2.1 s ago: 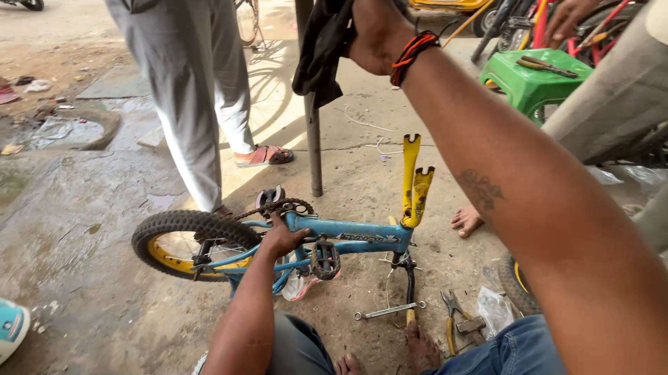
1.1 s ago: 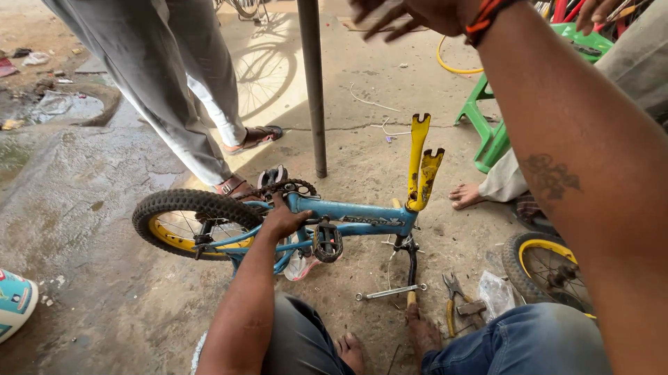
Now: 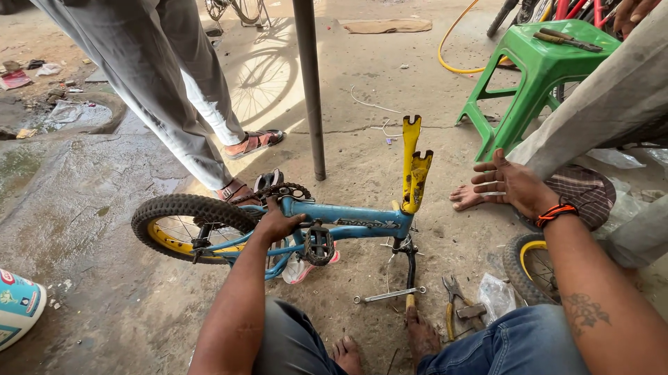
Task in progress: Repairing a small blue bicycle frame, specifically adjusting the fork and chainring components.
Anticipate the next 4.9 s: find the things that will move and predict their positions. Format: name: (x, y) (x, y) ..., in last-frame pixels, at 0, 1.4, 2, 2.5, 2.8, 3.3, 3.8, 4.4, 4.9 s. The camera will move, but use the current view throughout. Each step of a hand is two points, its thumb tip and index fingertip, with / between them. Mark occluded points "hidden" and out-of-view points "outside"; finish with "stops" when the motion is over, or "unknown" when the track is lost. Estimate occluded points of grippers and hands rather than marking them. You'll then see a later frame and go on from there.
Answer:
right hand: (500, 149)/(478, 170) (502, 144)/(460, 171) (481, 137)/(440, 143) (442, 153)/(424, 160) (441, 154)/(424, 160) (449, 145)/(426, 160) stops

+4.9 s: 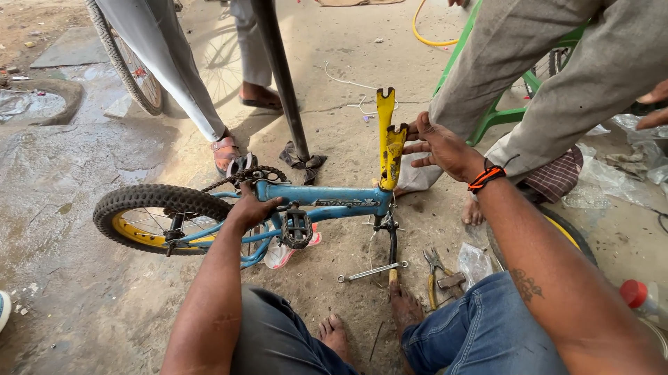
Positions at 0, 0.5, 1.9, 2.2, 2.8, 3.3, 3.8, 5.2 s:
left hand: (283, 199)/(241, 181) (283, 198)/(239, 181) (284, 198)/(242, 181) (286, 197)/(249, 184) (283, 197)/(248, 185) (286, 196)/(242, 179) (269, 193)/(247, 173) (277, 179)/(289, 168)
right hand: (423, 115)/(401, 132) (421, 116)/(399, 134) (476, 85)/(428, 106) (474, 66)/(426, 87) (450, 62)/(428, 85) (489, 4)/(437, 37) (461, 104)/(434, 117) (379, 150)/(393, 158)

